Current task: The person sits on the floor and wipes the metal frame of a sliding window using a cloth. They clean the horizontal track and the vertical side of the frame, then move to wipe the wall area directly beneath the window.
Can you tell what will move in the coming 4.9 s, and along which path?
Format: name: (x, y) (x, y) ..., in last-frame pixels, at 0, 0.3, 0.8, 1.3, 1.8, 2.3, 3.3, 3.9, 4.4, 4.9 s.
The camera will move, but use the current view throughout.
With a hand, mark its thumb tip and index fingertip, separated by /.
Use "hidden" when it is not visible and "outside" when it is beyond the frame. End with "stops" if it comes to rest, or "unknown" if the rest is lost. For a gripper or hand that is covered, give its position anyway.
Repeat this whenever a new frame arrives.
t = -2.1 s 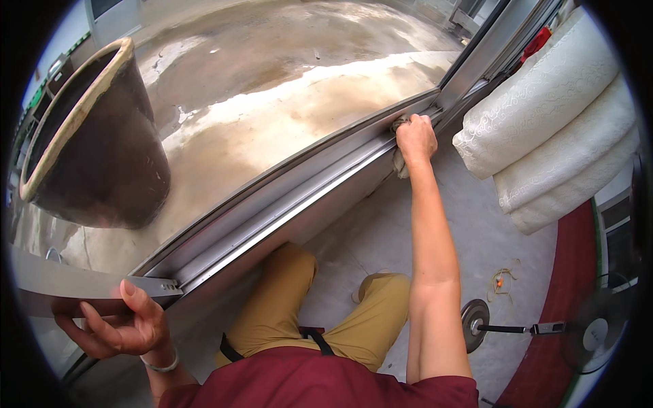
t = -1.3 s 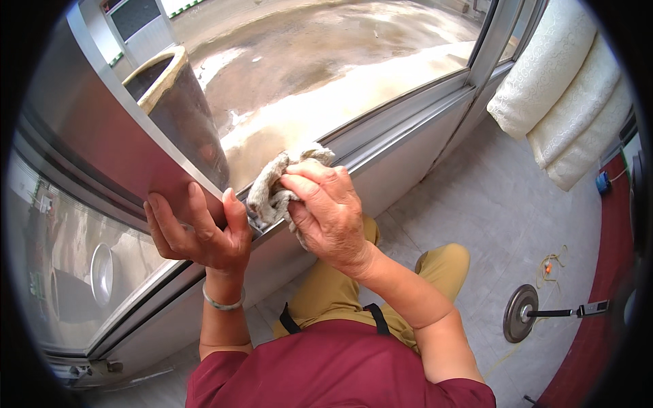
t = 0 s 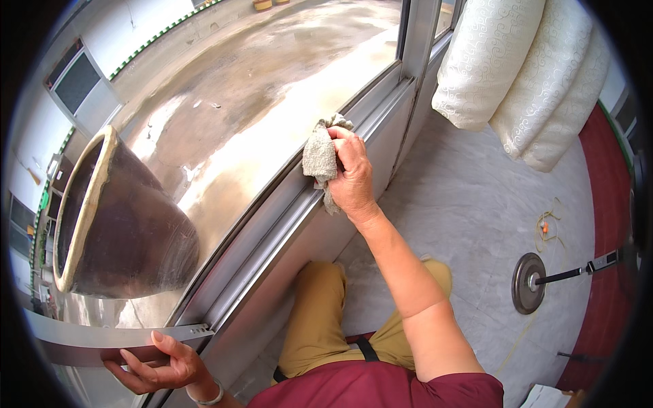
grey-beige cleaning cloth: (321, 158) (331, 145) (382, 91) (399, 77) (366, 111) (295, 179) (196, 295) (237, 244) (294, 188) (355, 117)
left hand: (144, 335)/(118, 346) (143, 335)/(118, 347) (161, 335)/(122, 353) (143, 344)/(132, 340) (152, 329)/(151, 328) (162, 321)/(158, 321) (158, 320)/(158, 318) (158, 325)/(158, 323) (162, 330)/(160, 332) (157, 331)/(153, 331)
right hand: (320, 157)/(322, 148) (329, 147)/(333, 132) (384, 88)/(391, 74) (398, 71)/(403, 68) (365, 106)/(374, 103) (294, 180)/(302, 177) (207, 317)/(200, 311) (253, 248)/(238, 230) (294, 191)/(294, 168) (351, 118)/(359, 106)

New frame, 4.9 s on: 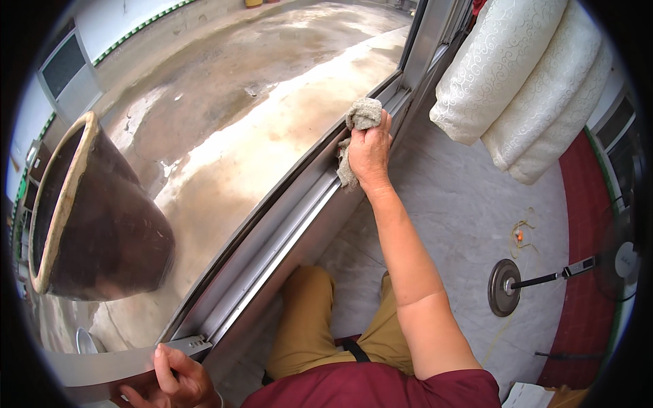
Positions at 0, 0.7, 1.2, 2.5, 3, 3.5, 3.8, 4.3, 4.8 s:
grey-beige cleaning cloth: (359, 122) (396, 90) (402, 87) (302, 192) (222, 289) (189, 325) (208, 315) (297, 216) (357, 143)
left hand: (154, 348)/(151, 349) (164, 353)/(157, 357) (154, 350)/(156, 349) (162, 336)/(173, 337) (167, 335)/(174, 338) (155, 340)/(163, 343) (156, 341)/(160, 341) (151, 348)/(157, 346) (152, 351)/(150, 349)
right hand: (354, 123)/(364, 112) (399, 86)/(408, 77) (404, 85)/(410, 80) (302, 195)/(307, 190) (226, 296)/(233, 292) (207, 337)/(213, 334) (225, 320)/(228, 314) (307, 206)/(303, 202) (366, 134)/(357, 127)

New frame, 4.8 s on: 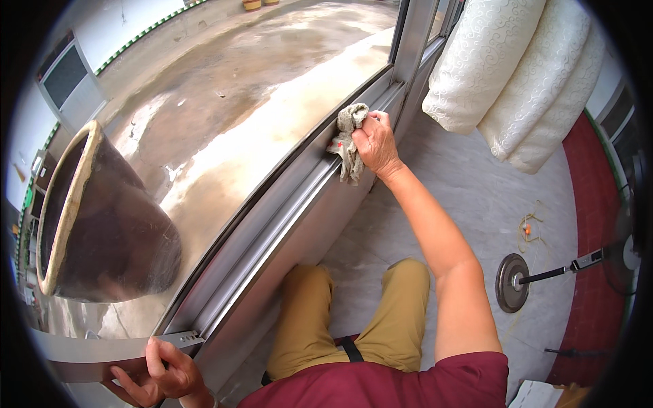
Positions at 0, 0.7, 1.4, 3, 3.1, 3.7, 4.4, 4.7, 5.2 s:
grey-beige cleaning cloth: (348, 138) (391, 98) (364, 127) (194, 317) (199, 312) (322, 171) (394, 93) (396, 89) (383, 113)
left hand: (146, 341)/(144, 338) (155, 357)/(155, 361) (152, 341)/(157, 340) (156, 323)/(158, 315) (154, 325)/(156, 317) (152, 333)/(153, 325) (151, 340)/(150, 337) (151, 344)/(150, 341) (153, 330)/(152, 329)
right hand: (356, 128)/(348, 122) (398, 85)/(395, 83) (365, 121)/(366, 120) (214, 320)/(215, 314) (219, 313)/(221, 309) (332, 160)/(333, 158) (400, 83)/(398, 82) (402, 80)/(399, 78) (383, 98)/(384, 99)

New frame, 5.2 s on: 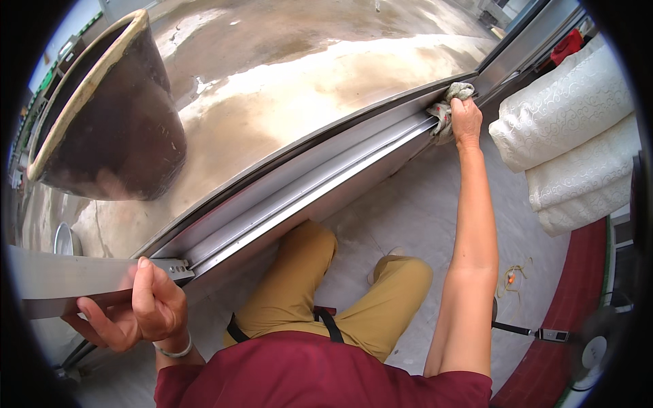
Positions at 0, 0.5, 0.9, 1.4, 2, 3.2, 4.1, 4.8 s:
grey-beige cleaning cloth: (447, 110) (363, 153) (231, 231) (187, 242) (256, 215) (483, 100) (470, 99) (476, 120)
left hand: (137, 260)/(137, 258) (146, 259)/(155, 260) (152, 259)/(161, 259) (149, 256)/(156, 253) (143, 258)/(154, 255) (134, 275)/(130, 269) (167, 278)/(158, 280) (143, 282)/(138, 277)
right hand: (454, 97)/(452, 98) (369, 148)/(366, 141) (241, 237)/(243, 224) (199, 264)/(194, 254) (269, 212)/(266, 202) (493, 110)/(485, 99) (477, 97)/(469, 96) (482, 99)/(478, 91)

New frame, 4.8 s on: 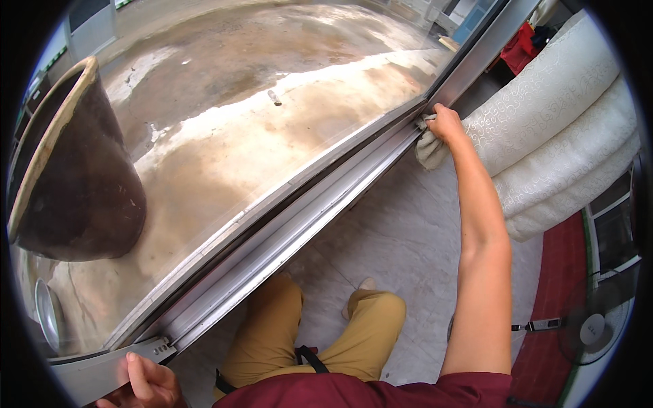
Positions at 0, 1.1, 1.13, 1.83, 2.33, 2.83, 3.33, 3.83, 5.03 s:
grey-beige cleaning cloth: (430, 145) (403, 172) (399, 175) (256, 317) (296, 273) (333, 230) (410, 154) (416, 151) (388, 181)
left hand: (124, 357)/(118, 353) (123, 348)/(122, 347) (123, 348)/(123, 347) (132, 341)/(148, 342) (136, 347)/(142, 343) (134, 349)/(132, 346) (123, 352)/(118, 350) (127, 352)/(125, 356) (151, 390)/(157, 398)
right hand: (434, 122)/(430, 114) (408, 131)/(408, 130) (404, 133)/(405, 133) (256, 269)/(258, 276) (200, 338)/(184, 323) (340, 198)/(336, 191) (414, 130)/(413, 123) (419, 123)/(413, 122) (390, 149)/(378, 149)

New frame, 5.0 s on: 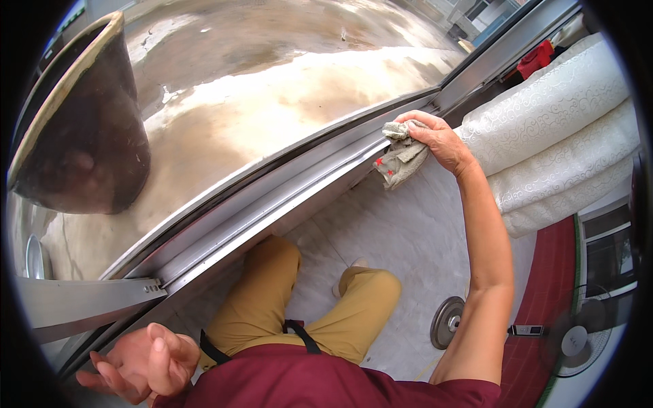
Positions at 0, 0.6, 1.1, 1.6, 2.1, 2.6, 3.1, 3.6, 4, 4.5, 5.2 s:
grey-beige cleaning cloth: (401, 155) (370, 241) (365, 233) (397, 164) (405, 175) (402, 169) (392, 138) (396, 147) (393, 143) (379, 142) (230, 231)
left hand: (142, 329)/(147, 338) (365, 195)/(363, 203) (349, 189)/(347, 187) (342, 202)/(350, 198) (381, 160)/(384, 128) (384, 146)/(385, 119) (377, 146)/(380, 142) (369, 142)/(369, 143) (376, 156)/(375, 154) (205, 279)/(216, 278) (123, 257)/(99, 265)
right hand: (406, 126)/(395, 125) (398, 233)/(376, 197) (363, 204)/(366, 185) (394, 135)/(389, 131) (388, 136)/(386, 135) (385, 136)/(379, 129) (399, 141)/(389, 118) (402, 140)/(409, 138) (387, 144)/(390, 132) (379, 143)/(390, 142) (255, 241)/(253, 232)

